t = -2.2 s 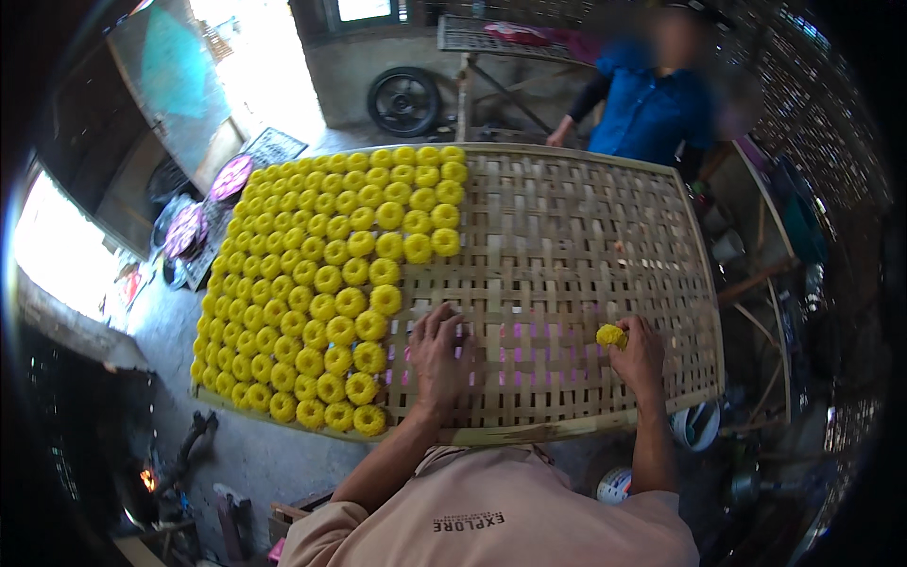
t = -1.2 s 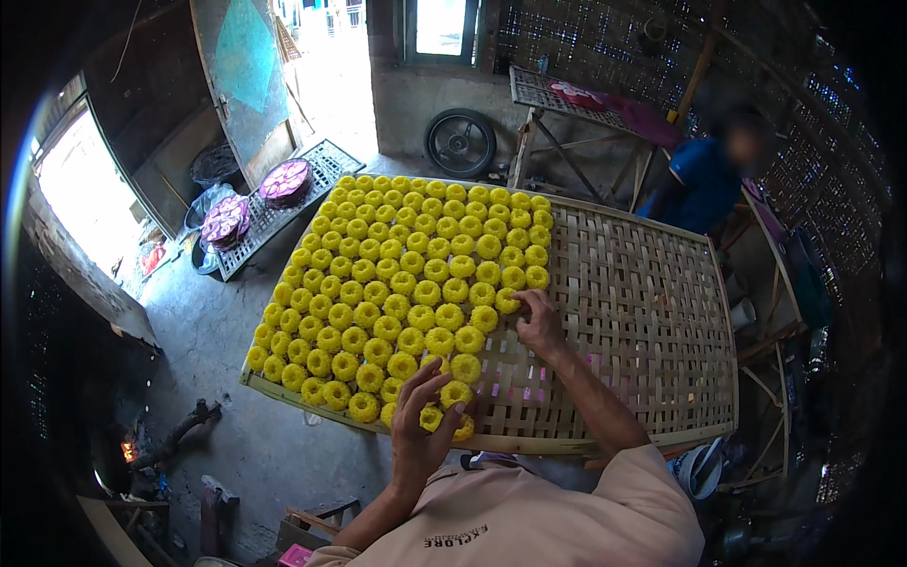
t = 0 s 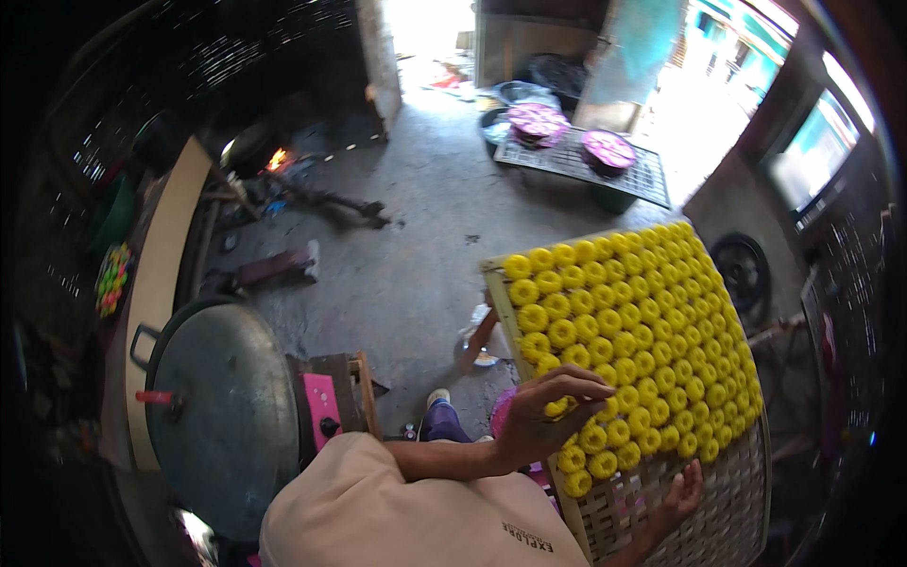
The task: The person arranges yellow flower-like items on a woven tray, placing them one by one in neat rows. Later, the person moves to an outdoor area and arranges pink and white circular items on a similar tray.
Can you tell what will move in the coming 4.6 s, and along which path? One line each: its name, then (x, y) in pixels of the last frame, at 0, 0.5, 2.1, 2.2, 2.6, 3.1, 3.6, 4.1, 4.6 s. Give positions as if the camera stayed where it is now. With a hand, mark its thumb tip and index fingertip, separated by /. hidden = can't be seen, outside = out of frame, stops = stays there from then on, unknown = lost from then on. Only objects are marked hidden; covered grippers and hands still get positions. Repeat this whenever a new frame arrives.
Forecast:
left hand: (599, 405)/(605, 389) (522, 212)/(510, 200) (383, 256)/(384, 256) (381, 254)/(381, 255) (412, 206)/(412, 201) (493, 211)/(495, 206) (523, 201)/(523, 196) (580, 200)/(575, 200) (623, 199)/(614, 197)
right hand: (680, 481)/(695, 465) (630, 341)/(638, 324) (465, 187)/(478, 187) (464, 186)/(477, 185) (498, 184)/(508, 190) (597, 185)/(603, 194) (634, 199)/(640, 208) (592, 278)/(585, 290) (646, 287)/(646, 297)

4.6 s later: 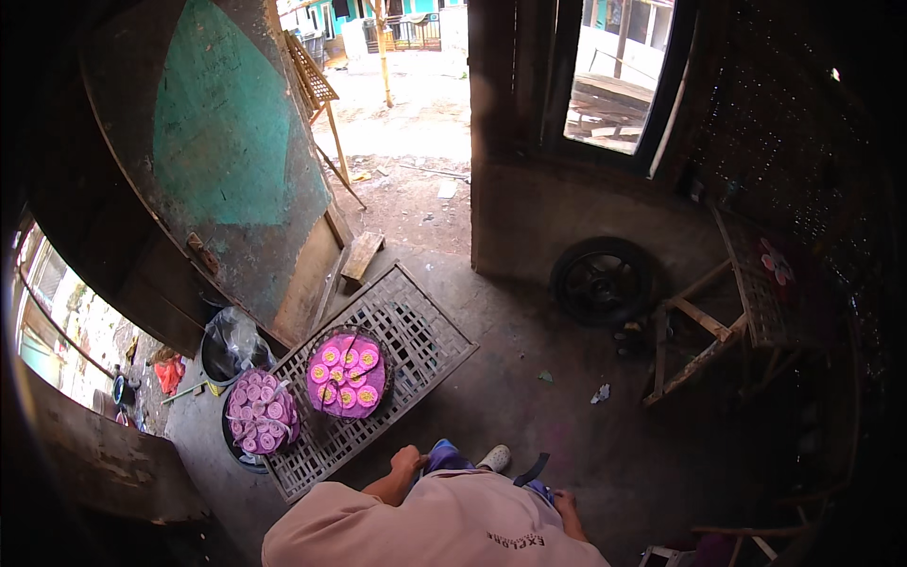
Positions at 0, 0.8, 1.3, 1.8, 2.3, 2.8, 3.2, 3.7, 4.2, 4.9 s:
left hand: (427, 458)/(416, 459) (471, 355)/(463, 359) (457, 337)/(454, 342) (431, 311)/(426, 322) (369, 240)/(366, 247) (389, 194)/(386, 200) (384, 175)/(381, 181) (386, 143)/(383, 149) (375, 128)/(372, 133) (353, 104)/(351, 106)
right hand: (546, 496)/(553, 494) (574, 395)/(574, 401) (567, 299)/(571, 305) (498, 258)/(503, 262) (449, 205)/(454, 211) (449, 184)/(454, 190) (445, 174)/(451, 180) (437, 148)/(442, 153) (423, 125)/(425, 127) (408, 122)/(410, 123)

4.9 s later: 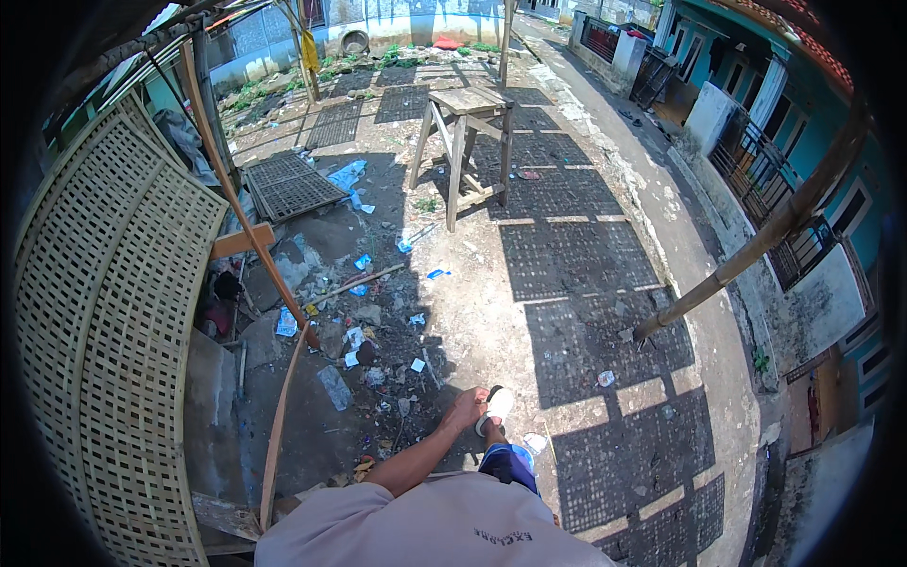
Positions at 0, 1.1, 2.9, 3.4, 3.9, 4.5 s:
woven bamboo tray of pink and white crackers: hidden hidden hidden outside outside (451, 26)
left hand: (488, 406)/(486, 394) outside unknown
right hand: (540, 508)/(540, 511) (547, 332)/(546, 338) unknown

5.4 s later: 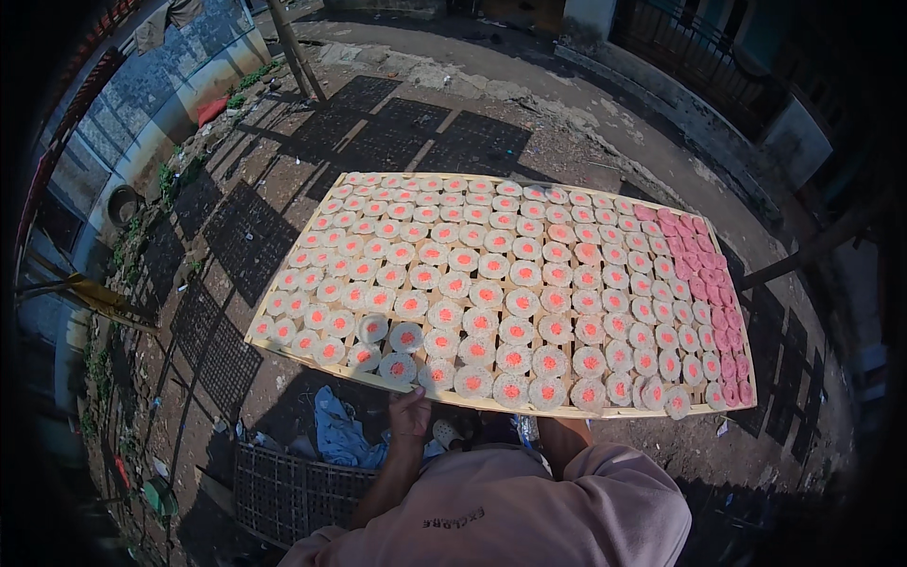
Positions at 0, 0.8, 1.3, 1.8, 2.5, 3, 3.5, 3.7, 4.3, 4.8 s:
round white cracker with pink center: hidden (480, 326) (492, 297) (488, 297) (488, 297) (488, 297) (488, 297) (488, 297) (488, 297) hidden
left hand: (420, 393)/(407, 369) (483, 338)/(472, 325) (487, 289)/(484, 281) (497, 276)/(488, 263) (497, 244)/(495, 235) (502, 226)/(504, 215) (509, 217)/(505, 202) (506, 218)/(498, 207) (507, 194)/(503, 196) (476, 191)/(477, 179)

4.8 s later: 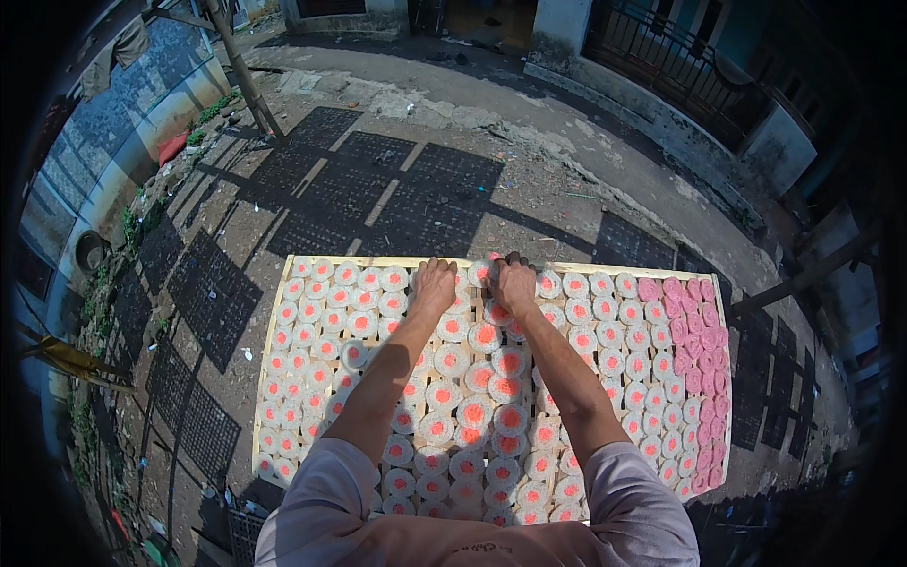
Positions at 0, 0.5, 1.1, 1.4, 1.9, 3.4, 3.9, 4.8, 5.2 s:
left hand: (448, 282)/(449, 266) (434, 293)/(441, 273) (417, 271)/(415, 265) (429, 311)/(422, 296) (423, 316)/(417, 302) (412, 385)/(405, 372) (413, 422)/(407, 400) (404, 443)/(397, 424) (407, 444)/(399, 421)
right hand: (489, 278)/(500, 263) (480, 312)/(479, 295) (471, 294)/(473, 285) (454, 340)/(462, 325) (460, 341)/(469, 328) (450, 382)/(462, 381) (434, 431)/(448, 411) (432, 445)/(440, 432) (431, 474)/(438, 451)

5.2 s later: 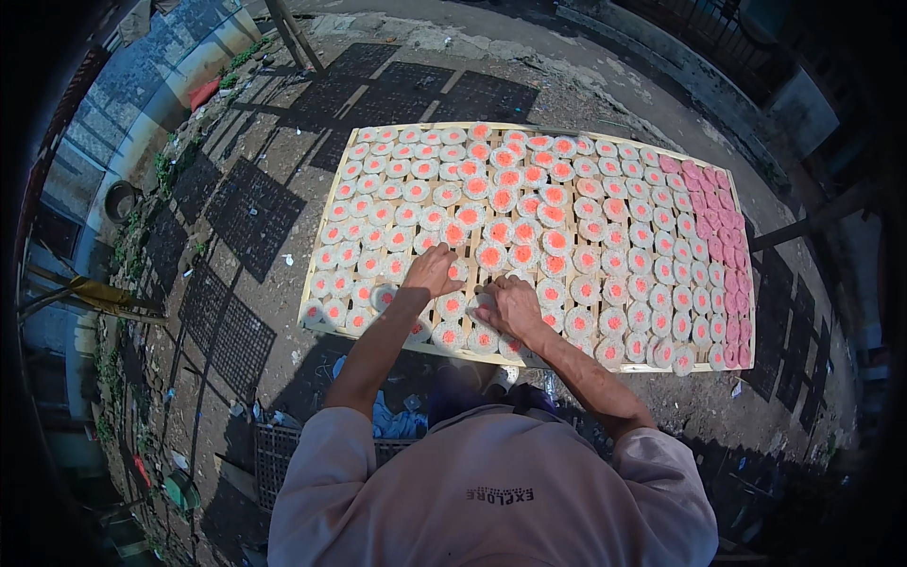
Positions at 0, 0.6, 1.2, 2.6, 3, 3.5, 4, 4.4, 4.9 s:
left hand: (458, 283)/(451, 262) (461, 315)/(457, 296) (432, 334)/(431, 313) (410, 271)/(399, 257) (415, 283)/(409, 268) (397, 247)/(406, 235) (410, 238)/(422, 221) (415, 214)/(424, 202) (419, 198)/(431, 189)
right hand: (481, 307)/(489, 284) (483, 332)/(496, 308) (463, 339)/(473, 317) (430, 283)/(436, 270) (438, 263)/(442, 252) (442, 242)/(445, 233) (453, 225)/(459, 212) (464, 203)/(470, 199) (464, 186)/(466, 177)

